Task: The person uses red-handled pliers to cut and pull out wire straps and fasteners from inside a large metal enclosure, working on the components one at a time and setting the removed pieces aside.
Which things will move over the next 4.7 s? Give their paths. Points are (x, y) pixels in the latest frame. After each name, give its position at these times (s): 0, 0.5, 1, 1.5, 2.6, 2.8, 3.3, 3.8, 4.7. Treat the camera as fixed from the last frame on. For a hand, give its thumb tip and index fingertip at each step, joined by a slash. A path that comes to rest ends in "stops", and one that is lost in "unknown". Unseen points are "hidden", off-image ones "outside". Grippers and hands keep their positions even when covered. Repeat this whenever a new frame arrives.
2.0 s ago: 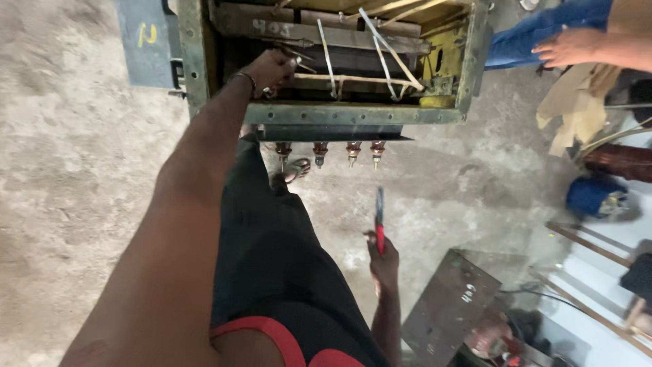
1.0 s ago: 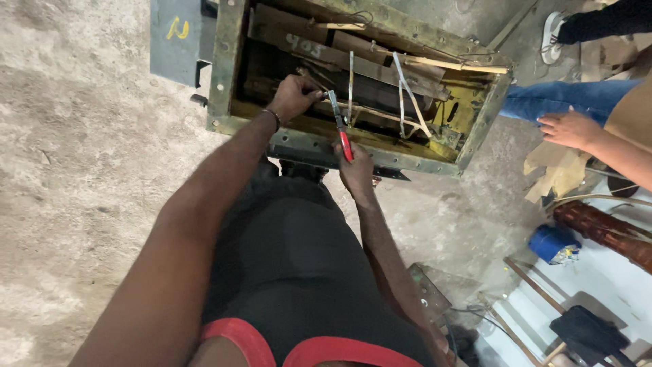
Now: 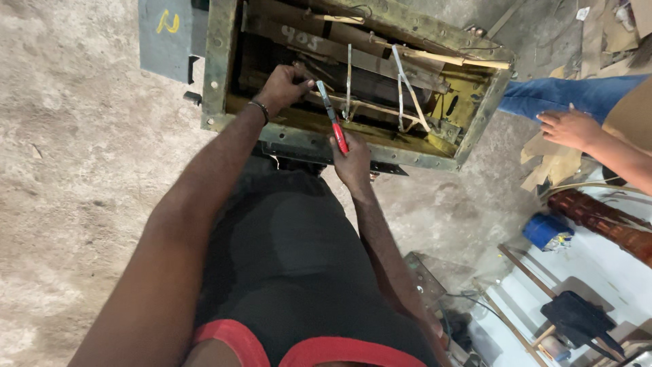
red-handled pliers: (334, 119) (331, 118) (322, 117) (311, 111) (315, 114) (315, 115) (317, 115) (323, 115) (318, 118)
paper-wrapped wire strap with hooked end: (311, 85) (306, 85) (299, 81) (292, 70) (293, 74) (293, 75) (293, 76) stops
left hand: (315, 84)/(314, 87) (307, 83)/(306, 87) (298, 81)/(298, 85) (294, 67)/(296, 73) (293, 73)/(299, 72) (294, 74)/(300, 74) (294, 76)/(302, 74) (293, 80)/(294, 84) (291, 81)/(295, 75)
right hand: (331, 139)/(337, 136) (327, 137)/(338, 140) (326, 132)/(323, 140) (320, 121)/(312, 123) (318, 128)/(310, 130) (321, 125)/(315, 127) (319, 130)/(312, 133) (332, 124)/(319, 133) (319, 134)/(316, 123)

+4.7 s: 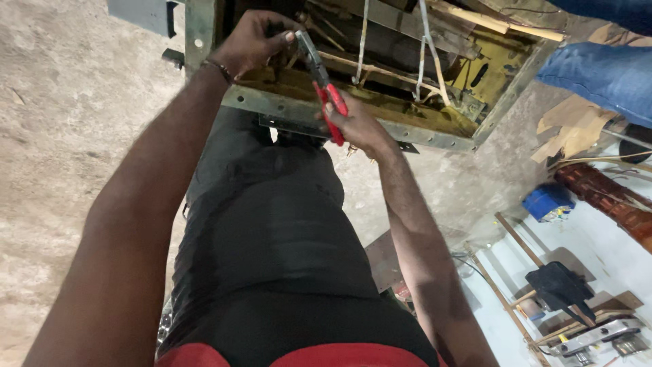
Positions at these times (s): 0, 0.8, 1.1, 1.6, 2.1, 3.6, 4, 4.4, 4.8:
red-handled pliers: (324, 87) (322, 83) (324, 91) (315, 84) (309, 79) (307, 87) (302, 89) (306, 91) (311, 106)
left hand: (294, 37)/(299, 30) (298, 43)/(305, 40) (301, 46)/(303, 48) (296, 34)/(294, 40) (297, 26)/(292, 37) (292, 36)/(281, 44) (283, 36)/(275, 41) (279, 42)/(275, 44) (280, 50)/(278, 39)
right hand: (324, 107)/(321, 91) (324, 108)/(321, 93) (324, 111)/(316, 104) (320, 103)/(308, 97) (316, 97)/(295, 92) (320, 113)/(296, 99) (311, 114)/(286, 99) (315, 116)/(292, 105) (312, 135)/(301, 124)

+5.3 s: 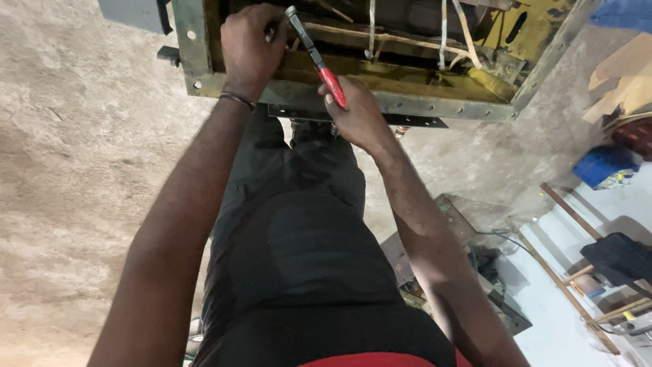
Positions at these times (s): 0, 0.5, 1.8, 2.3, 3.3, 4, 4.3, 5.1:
red-handled pliers: (320, 64) (315, 58) (322, 63) (316, 65) (310, 51) (314, 54) (366, 56) (367, 68)
paper-wrapped wire strap with hooked end: (285, 20) (287, 21) (290, 21) (287, 20) (280, 17) (279, 20) (282, 27) (289, 45)
left hand: (285, 21)/(281, 15) (284, 25)/(282, 13) (285, 16)/(291, 13) (275, 8)/outside (278, 16)/(275, 5) (279, 21)/(282, 11) (267, 3)/outside (285, 49)/(290, 46)
right hand: (326, 99)/(324, 90) (319, 88)/(329, 88) (333, 86)/(322, 89) (322, 86)/(315, 90) (316, 82)/(317, 91) (324, 82)/(317, 88) (379, 84)/(383, 89) (385, 97)/(378, 93)

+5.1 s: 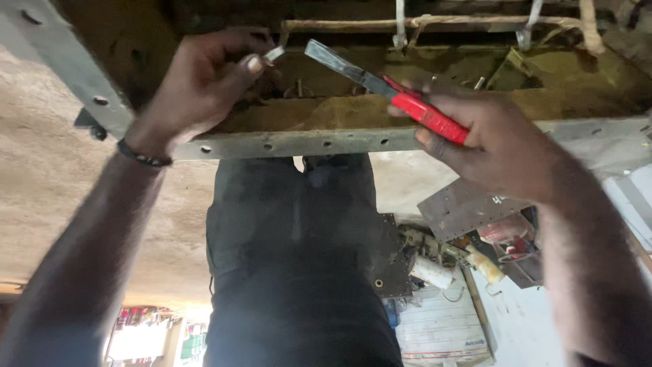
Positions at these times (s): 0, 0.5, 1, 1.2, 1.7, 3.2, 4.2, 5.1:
red-handled pliers: (387, 92) (380, 80) (365, 76) (365, 80) (363, 82) (391, 62) (349, 77) (351, 64)
paper-wrapped wire strap with hooked end: (270, 57) (273, 59) (273, 63) (275, 64) (275, 67) (291, 75) (293, 89) (290, 90)
left hand: (263, 67)/(272, 57) (260, 65)/(267, 66) (264, 67)/(268, 70) (264, 68)/(268, 68) (266, 73)/(270, 71) (263, 87)/(276, 78) (253, 94)/(274, 102) (261, 103)/(280, 94)
right hand: (414, 145)/(405, 129) (410, 126)/(415, 107) (399, 123)/(393, 91) (398, 128)/(396, 97) (392, 124)/(378, 101) (433, 98)/(421, 65) (396, 106)/(402, 98) (396, 105)/(358, 54)

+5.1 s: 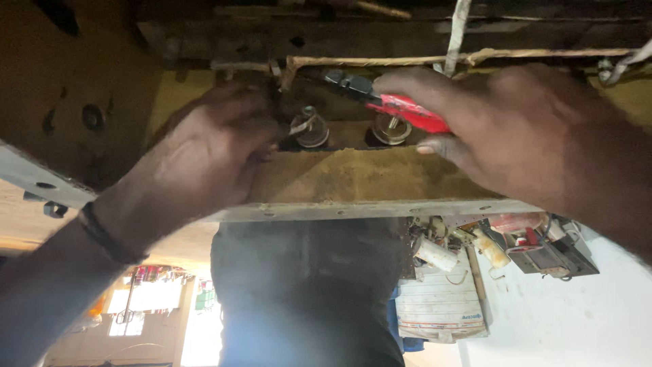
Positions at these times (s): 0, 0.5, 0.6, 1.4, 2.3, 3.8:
red-handled pliers: (377, 99) (364, 127) (364, 119) (355, 96) (353, 113) (395, 122)
left hand: (261, 144)/(286, 132) (282, 207)/(275, 126) (273, 196)/(271, 132) (274, 198)/(280, 134) (287, 209)/(276, 127) (253, 133)/(260, 131)
right hand: (431, 157)/(387, 85) (416, 154)/(373, 101) (425, 150)/(379, 102) (399, 135)/(354, 87) (406, 135)/(367, 114) (488, 144)/(447, 134)

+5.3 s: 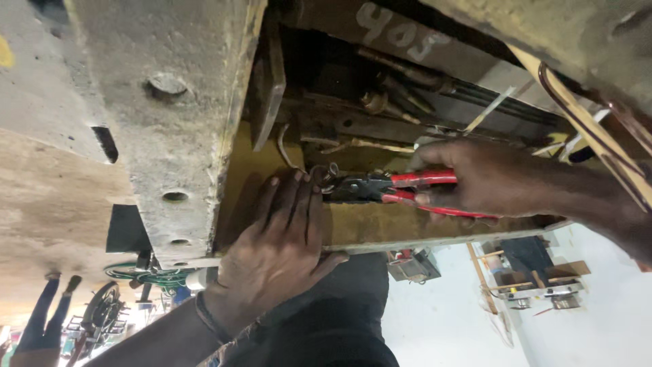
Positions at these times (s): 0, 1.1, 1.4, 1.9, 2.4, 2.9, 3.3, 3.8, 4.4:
red-handled pliers: (392, 189) (414, 189) (420, 177) (426, 181) (416, 171) (411, 182) (394, 168) (376, 180) (383, 163)
paper-wrapped wire strap with hooked end: (324, 188) (332, 179) (333, 169) (323, 174) (320, 169) (312, 165) (314, 172) (318, 175) (332, 182)
left hand: (347, 254)/(311, 191) (346, 215)/(324, 177) (326, 199)/(321, 197) (322, 183)/(312, 173) (313, 176)/(307, 164) (304, 172)/(301, 158) (294, 181)/(295, 166) (300, 176)/(300, 167) (322, 212)/(312, 187)
right hand: (418, 199)/(420, 186) (440, 222)/(415, 190) (442, 205)/(429, 195) (448, 214)/(435, 202) (443, 205)/(436, 173) (443, 213)/(435, 185) (416, 202)/(410, 165) (403, 195)/(378, 172) (405, 179)/(382, 159)

